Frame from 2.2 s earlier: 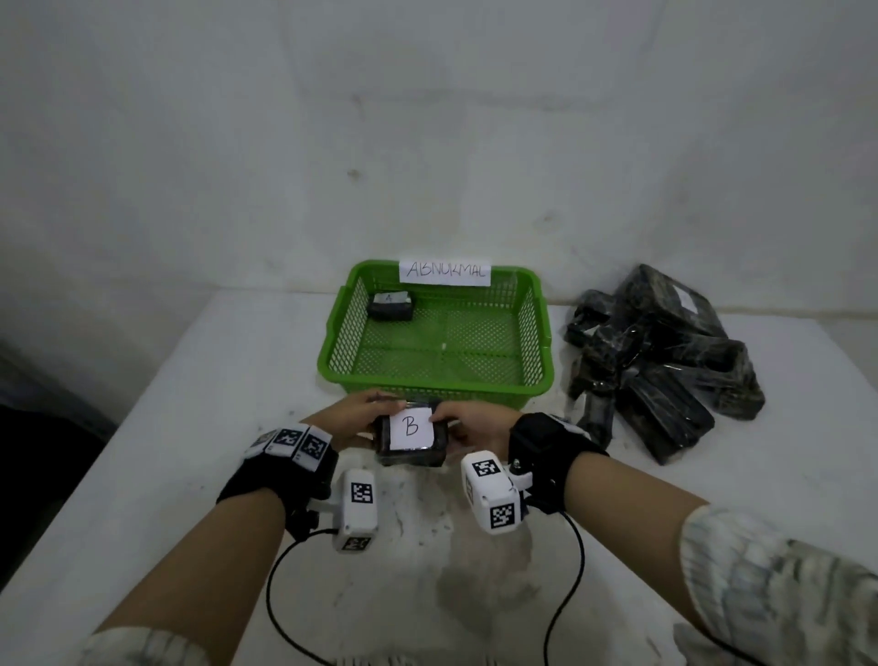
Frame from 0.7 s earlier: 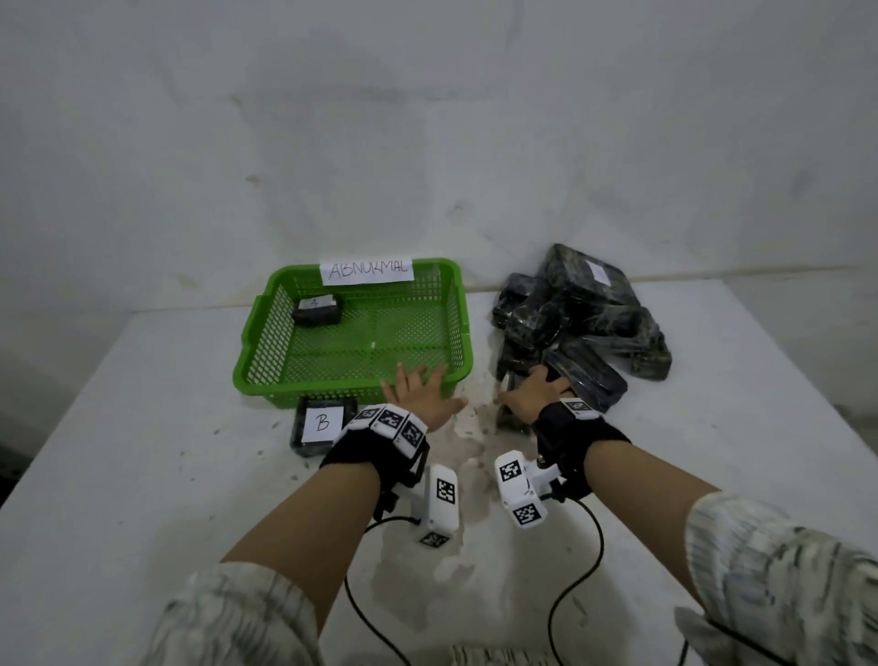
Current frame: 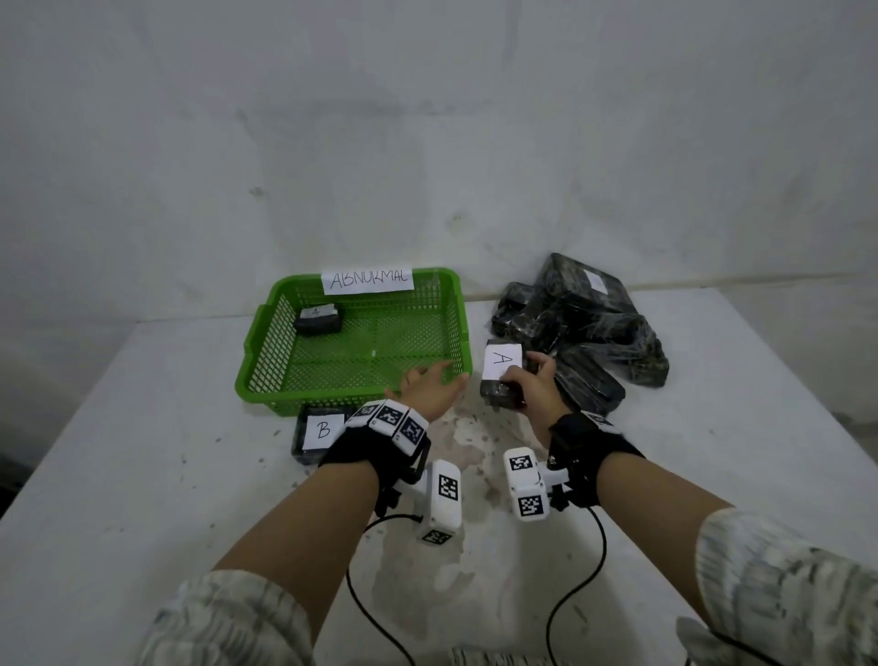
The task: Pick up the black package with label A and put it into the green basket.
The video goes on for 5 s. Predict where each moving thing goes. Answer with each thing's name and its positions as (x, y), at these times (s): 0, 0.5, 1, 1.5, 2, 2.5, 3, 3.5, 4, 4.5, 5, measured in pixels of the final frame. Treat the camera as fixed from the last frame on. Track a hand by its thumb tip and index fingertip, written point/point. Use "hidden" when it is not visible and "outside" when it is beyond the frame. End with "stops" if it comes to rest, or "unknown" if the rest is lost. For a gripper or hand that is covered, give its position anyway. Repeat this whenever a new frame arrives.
small black package with label A: (503, 373) (468, 379) (459, 377) (450, 370) (439, 363) (434, 375) (432, 377) (447, 368) (444, 372) (456, 385) (440, 378)
left hand: (467, 374)/(450, 362) (461, 352)/(463, 342) (449, 358)/(448, 337) (443, 360)/(437, 334) (427, 367)/(423, 339) (439, 355)/(438, 355) (428, 349)/(433, 350) (441, 373)/(434, 351) (425, 375)/(431, 353) (445, 360)/(436, 364) (440, 366)/(424, 355)
right hand: (505, 375)/(523, 355) (475, 345)/(463, 350) (461, 352)/(455, 346) (447, 377)/(452, 340) (467, 344)/(452, 333) (444, 356)/(443, 347) (440, 368)/(441, 343) (438, 392)/(444, 342) (458, 355)/(460, 345) (460, 354)/(470, 349) (441, 383)/(453, 342)

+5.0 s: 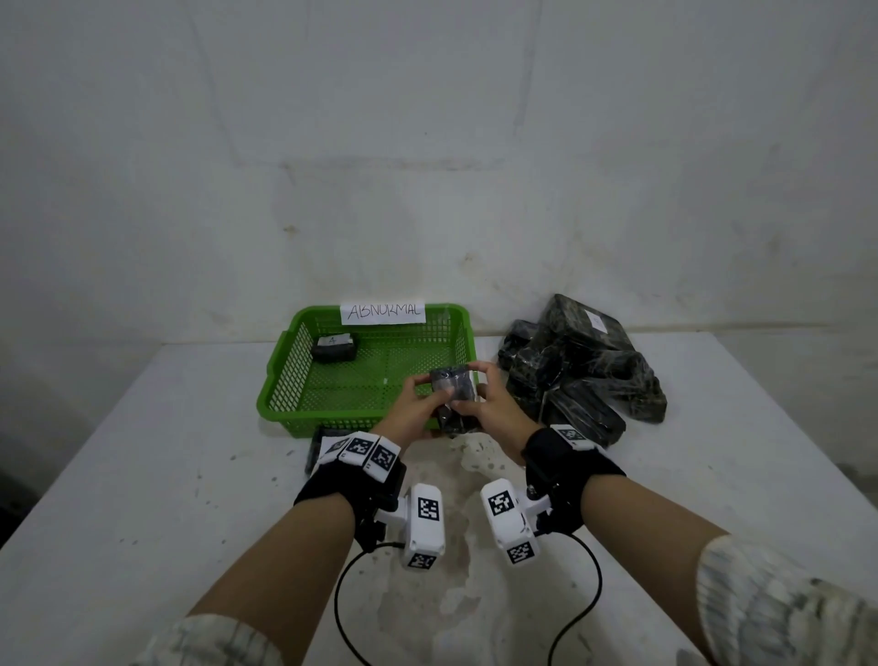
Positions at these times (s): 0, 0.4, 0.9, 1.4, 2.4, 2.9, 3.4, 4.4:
small black package with label A: (454, 397) (447, 394) (435, 405) (456, 404) (442, 396) (447, 394) (449, 399) (460, 401)
left hand: (452, 389)/(436, 380) (436, 393)/(422, 375) (439, 388)/(421, 371) (442, 402)/(442, 380) (433, 384)/(428, 371) (427, 372)/(450, 391) (443, 392)/(423, 381) (459, 397)/(458, 383)
right hand: (452, 405)/(464, 368) (439, 404)/(460, 364) (462, 398)/(457, 383) (465, 372)/(460, 380) (445, 429)/(447, 362) (444, 386)/(439, 376) (461, 419)/(444, 382) (471, 381)/(451, 384)

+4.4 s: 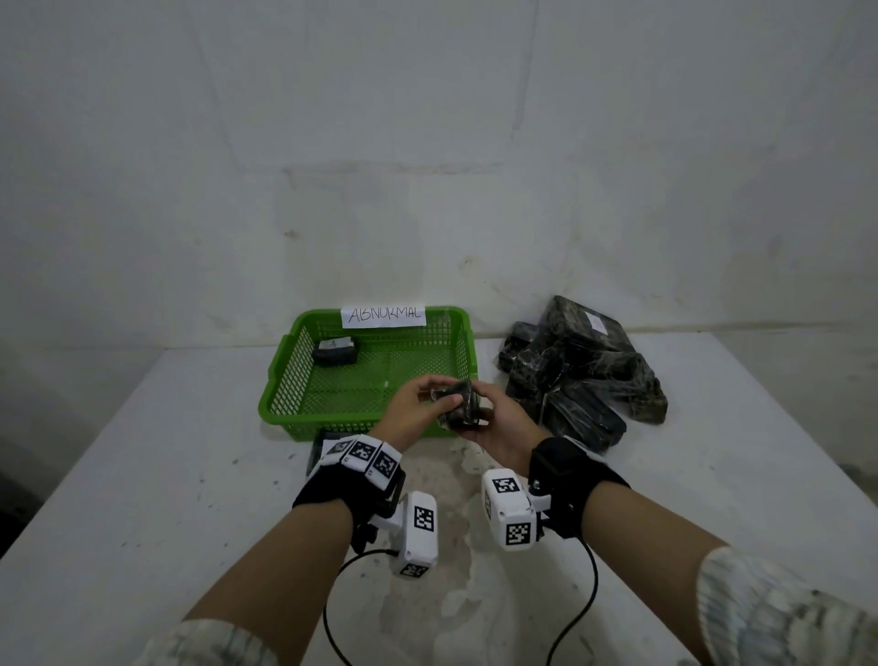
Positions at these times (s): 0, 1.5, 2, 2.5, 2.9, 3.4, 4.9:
small black package with label A: (460, 404) (448, 417) (422, 373) (385, 335) (372, 349) stops
left hand: (459, 399)/(458, 386) (437, 428)/(427, 372) (405, 376)/(402, 349) (306, 334)/(292, 326) (297, 349)/(295, 356) (310, 349)/(284, 334) (484, 354)/(460, 342)
right hand: (471, 384)/(451, 387) (461, 406)/(468, 402) (433, 366)/(424, 369) (389, 316)/(389, 343) (378, 341)/(386, 353) (397, 327)/(399, 342) (515, 370)/(514, 350)

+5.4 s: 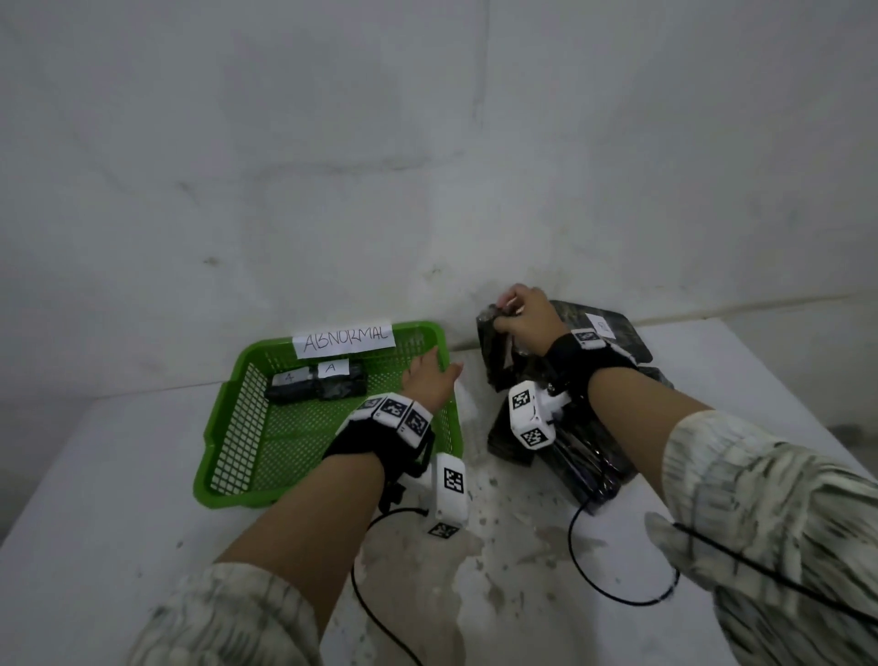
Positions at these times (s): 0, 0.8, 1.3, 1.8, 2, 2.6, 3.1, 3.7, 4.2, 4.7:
long black package with label A: (497, 346) (441, 425) (431, 458) (433, 442) (439, 440) (423, 454) (430, 474) (437, 481) (439, 469) (439, 471)
left hand: (459, 361)/(434, 347) (428, 419)/(426, 394) (421, 422)/(401, 402) (419, 439)/(411, 414) (427, 451)/(417, 418) (410, 451)/(400, 423) (424, 439)/(426, 431) (421, 446)/(413, 425) (431, 477)/(420, 432) (432, 485)/(419, 436)
right hand: (496, 328)/(496, 312) (450, 388)/(450, 387) (429, 425)/(423, 422) (427, 454)/(427, 439) (431, 462)/(430, 438) (425, 458)/(434, 428) (436, 421)/(434, 421) (424, 458)/(427, 438) (435, 481)/(442, 430) (432, 517)/(442, 427)

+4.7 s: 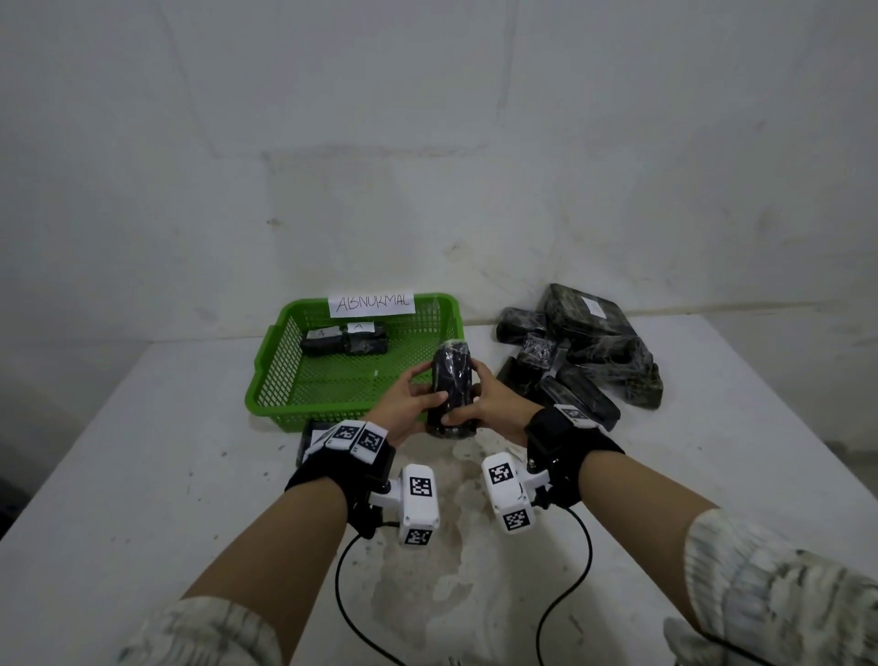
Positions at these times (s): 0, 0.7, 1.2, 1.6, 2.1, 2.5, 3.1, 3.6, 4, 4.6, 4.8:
long black package with label A: (451, 390) (436, 404) (438, 402) (441, 395) (435, 387) (444, 392) (448, 409) (438, 394) (431, 388) (427, 384) (436, 381)
left hand: (445, 400)/(436, 368) (438, 380)/(426, 365) (437, 383)/(419, 367) (442, 387)/(421, 363) (428, 397)/(413, 359) (421, 373)/(419, 367) (446, 377)/(448, 382) (430, 366)/(434, 374) (435, 378)/(418, 362) (428, 384)/(430, 373) (428, 393)/(440, 384)
right hand: (444, 423)/(455, 362) (440, 368)/(452, 380) (441, 373)/(448, 381) (446, 386)/(440, 387) (438, 383)/(442, 371) (443, 399)/(459, 391) (446, 375)/(447, 390) (445, 391)/(449, 410) (442, 403)/(436, 405) (425, 410)/(436, 380) (433, 398)/(440, 381)

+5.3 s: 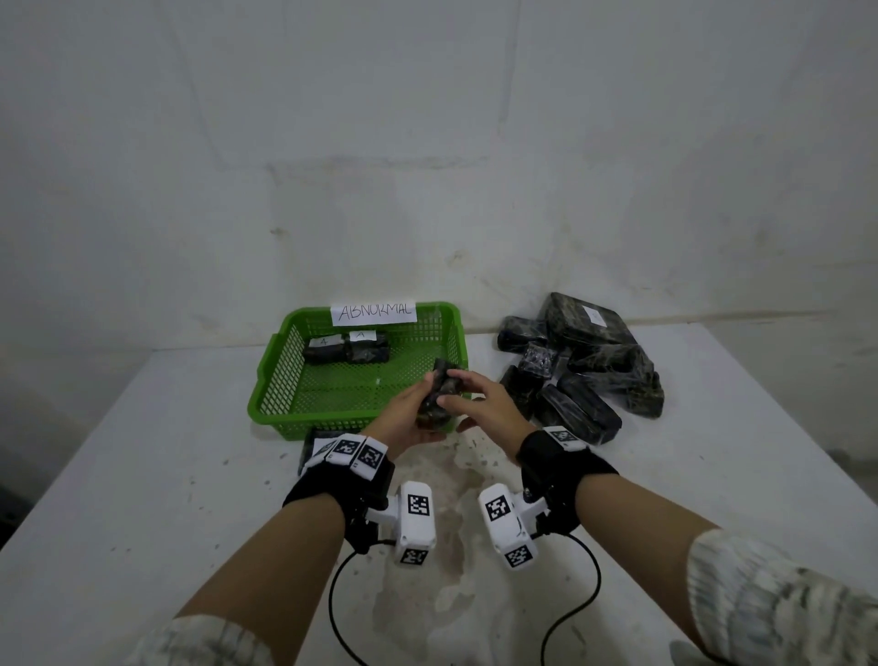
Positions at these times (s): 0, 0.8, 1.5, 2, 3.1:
left hand: (432, 374)/(450, 381) (431, 392)/(427, 352) (446, 373)/(451, 362) (438, 375)/(444, 360) (428, 380)/(423, 375)
right hand: (439, 398)/(444, 372) (463, 420)/(464, 385) (454, 372)/(442, 371) (441, 381)/(430, 371) (486, 354)/(457, 361)

